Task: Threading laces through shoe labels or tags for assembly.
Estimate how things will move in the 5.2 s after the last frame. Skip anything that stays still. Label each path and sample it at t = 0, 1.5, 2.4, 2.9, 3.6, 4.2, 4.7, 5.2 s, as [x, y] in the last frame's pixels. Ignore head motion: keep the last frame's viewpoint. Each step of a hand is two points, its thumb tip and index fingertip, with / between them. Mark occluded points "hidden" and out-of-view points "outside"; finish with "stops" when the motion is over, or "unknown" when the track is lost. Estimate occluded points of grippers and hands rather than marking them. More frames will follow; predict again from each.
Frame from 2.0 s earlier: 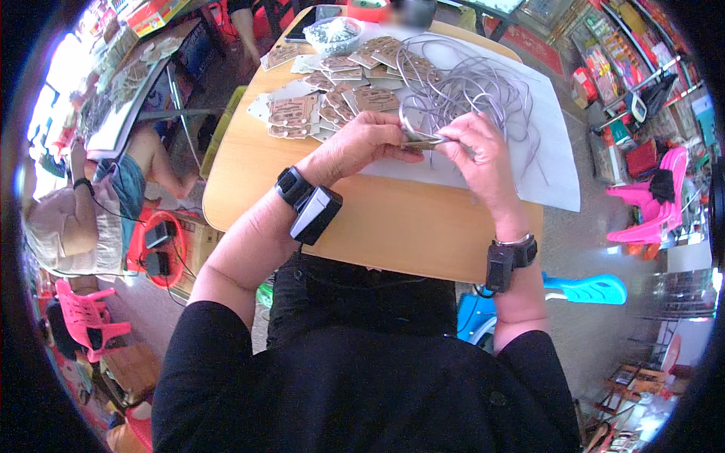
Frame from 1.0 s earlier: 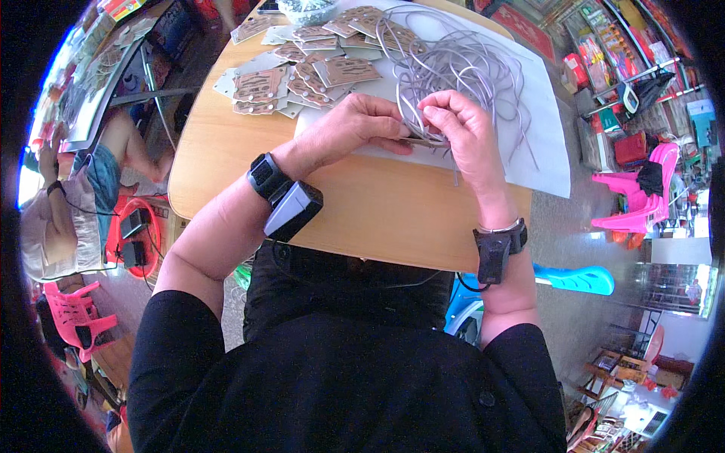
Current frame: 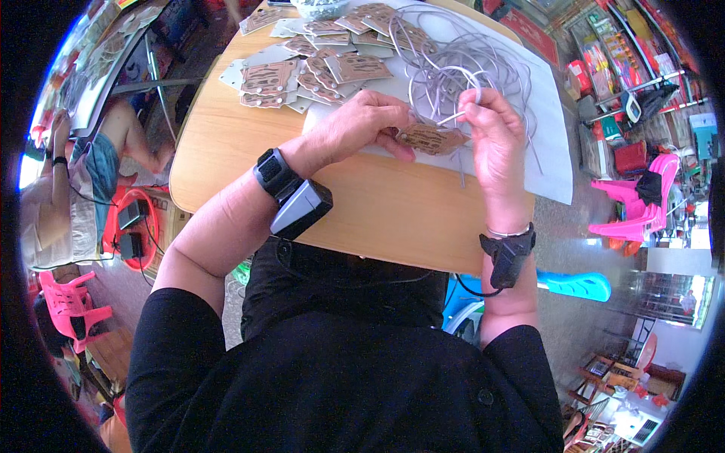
brown printed shoe label: [431, 139] [416, 101] [412, 105] [412, 115] [413, 117] stops
lavender-grey lace: [453, 111] [414, 107] [426, 91] [426, 101] [419, 98] stops
left hand: [409, 118]/[413, 130] [392, 86]/[402, 97] [394, 86]/[409, 96] [406, 93]/[424, 106] [411, 97]/[425, 109] [411, 97]/[419, 106] [412, 97]/[419, 108] [416, 117]/[411, 111]
right hand: [472, 104]/[463, 100] [417, 125]/[417, 138] [427, 111]/[428, 101] [429, 111]/[432, 110] [423, 110]/[426, 115] [429, 110]/[431, 111] [423, 114]/[429, 109] [422, 111]/[430, 103]

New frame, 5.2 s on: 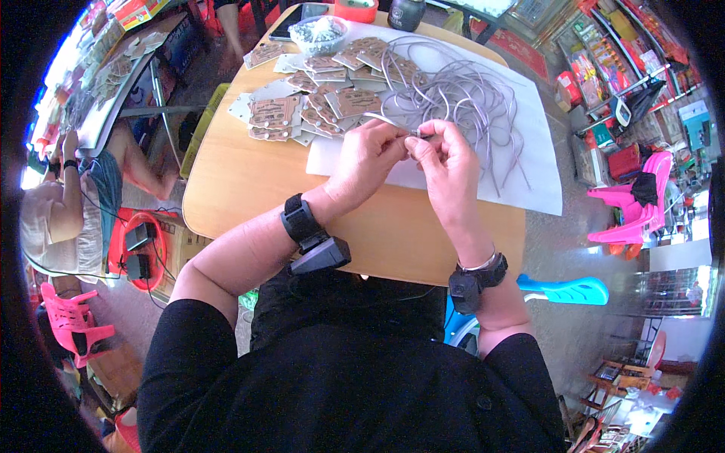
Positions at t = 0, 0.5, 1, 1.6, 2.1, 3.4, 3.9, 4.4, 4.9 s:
brown printed shoe label: [410, 145] [405, 131] [423, 153] [427, 163] [423, 159] stops
lavender-grey lace: [410, 130] [420, 134] [401, 157] [425, 155] [414, 158] [410, 163] [409, 160] stops
left hand: [408, 145]/[404, 140] [409, 128]/[406, 133] [419, 144]/[425, 149] [405, 144]/[407, 147] [401, 142]/[409, 145] [404, 148]/[409, 154] [401, 145]/[408, 151] stops
right hand: [413, 140]/[420, 132] [541, 124]/[521, 108] [403, 120]/[403, 125] [560, 59]/[548, 51] [426, 140]/[419, 136] [421, 149]/[418, 148] [420, 147]/[414, 144] stops

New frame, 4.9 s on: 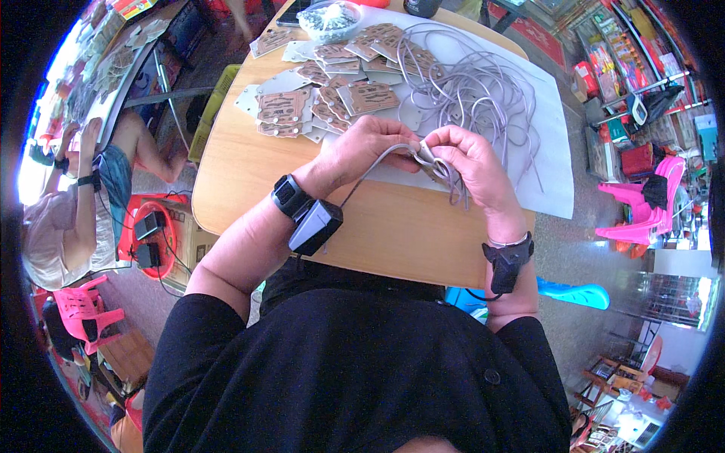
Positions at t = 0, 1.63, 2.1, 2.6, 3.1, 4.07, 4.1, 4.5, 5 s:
lavender-grey lace: [421, 157] [419, 156] [417, 160] [418, 160] [417, 156] [417, 153] [417, 153] [419, 152] [408, 141]
right hand: [435, 147]/[426, 146] [434, 146]/[430, 143] [429, 149]/[425, 154] [427, 146]/[424, 155] [433, 147]/[429, 146] [434, 143]/[427, 148] [435, 143]/[429, 147] [435, 139]/[432, 131] [435, 142]/[435, 137]

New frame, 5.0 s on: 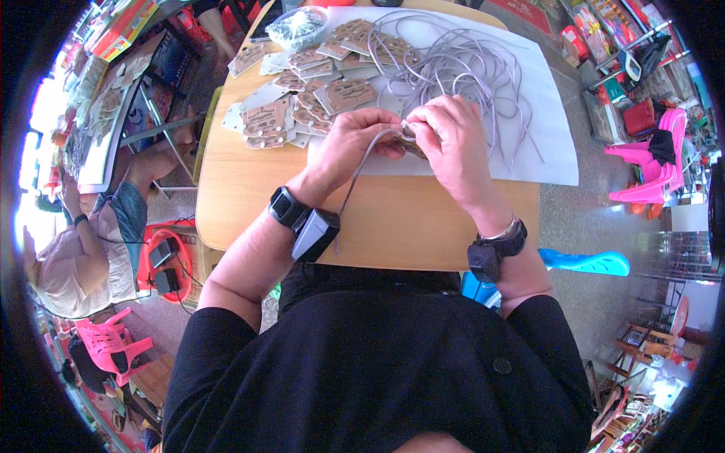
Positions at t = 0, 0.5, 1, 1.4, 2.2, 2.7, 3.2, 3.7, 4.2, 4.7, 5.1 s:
brown printed shoe label: [413, 143] [411, 148] [421, 129] [433, 134] [416, 135] [394, 142] [394, 160] [368, 227] [350, 246] [365, 255] [365, 257]
lavender-grey lace: [391, 131] [384, 131] [366, 120] [366, 124] [356, 115] [351, 112] [394, 123] [428, 188] [389, 210] [392, 230] [387, 229]
left hand: [394, 123]/[403, 127] [396, 125]/[406, 133] [383, 112]/[395, 110] [394, 116]/[405, 106] [385, 110]/[399, 107] [375, 102]/[392, 110] [409, 128]/[404, 119] [409, 200]/[406, 183] [357, 197]/[380, 196] [396, 245]/[395, 235] [385, 229]/[387, 223]
right hand: [417, 128]/[416, 122] [406, 126]/[413, 123] [452, 110]/[448, 74] [432, 137]/[444, 138] [414, 151]/[432, 143] [397, 171]/[415, 164] [472, 121]/[460, 124] [436, 208]/[429, 196] [401, 249]/[402, 234] [412, 238]/[408, 234] [412, 221]/[410, 217]

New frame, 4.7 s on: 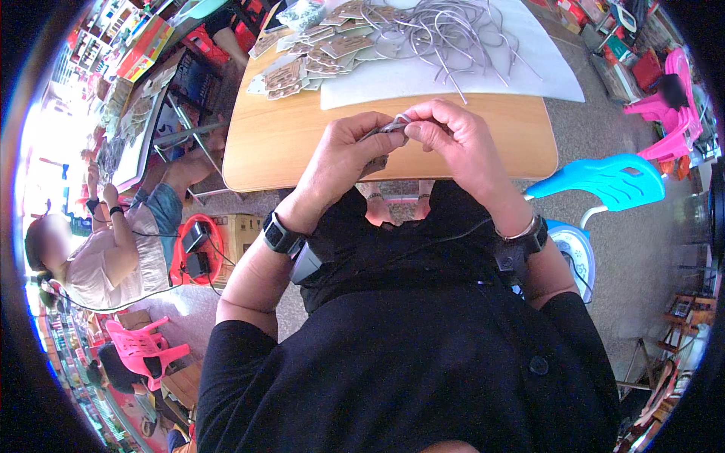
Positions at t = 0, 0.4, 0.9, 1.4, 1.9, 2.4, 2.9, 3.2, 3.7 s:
brown printed shoe label: [375, 156] [376, 163] [376, 153] [386, 153] [393, 146] [393, 141] [383, 149] [379, 151] [378, 153]
lavender-grey lace: [395, 125] [392, 128] [382, 118] [389, 112] [398, 112] [405, 107] [415, 107] [415, 112] [411, 106]
left hand: [401, 138]/[402, 135] [390, 129]/[393, 127] [384, 120]/[386, 119] [391, 119]/[394, 121] [379, 102]/[401, 104] [407, 106]/[405, 102] [398, 98]/[406, 105] [397, 101]/[405, 119] [389, 103]/[402, 119]
right hand: [413, 124]/[411, 126] [412, 113]/[411, 113] [398, 129]/[403, 119] [402, 125]/[411, 117] [412, 116]/[413, 103] [412, 113]/[418, 107] [440, 92]/[427, 98] [431, 88]/[424, 103] [433, 67]/[440, 72]

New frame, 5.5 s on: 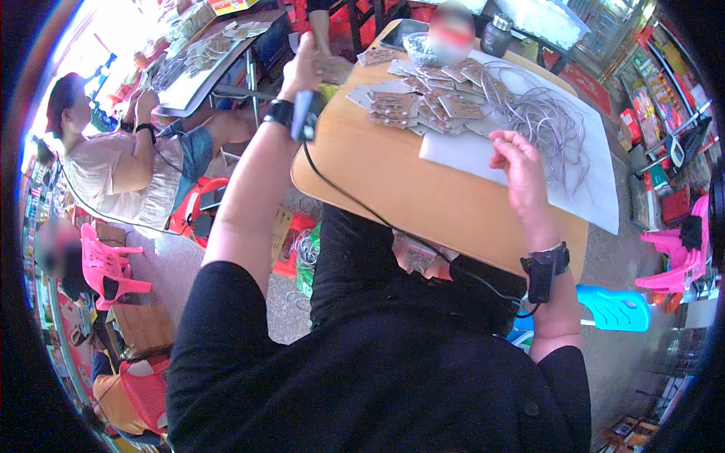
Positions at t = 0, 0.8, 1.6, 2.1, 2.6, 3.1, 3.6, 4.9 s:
brown printed shoe label: [392, 104] [426, 122] [494, 151] [495, 205] [494, 168] [495, 185] [499, 160] [498, 168]
lavender-grey lace: [485, 136] [488, 135] [522, 143] [534, 154] [509, 209] [517, 199] [510, 205] [509, 212]
left hand: [305, 38]/[324, 54] [438, 120]/[437, 113] [503, 123]/[511, 129] [510, 176]/[513, 179] [504, 138]/[511, 143] [511, 167]/[512, 169] [510, 135]/[512, 140] [509, 144]/[508, 148]
right hand: [499, 140]/[492, 137] [495, 139]/[490, 140] [521, 144]/[520, 145] [547, 138]/[540, 132] [508, 158]/[504, 157] [546, 135]/[538, 128] [529, 144]/[523, 142] [522, 150]/[518, 146]

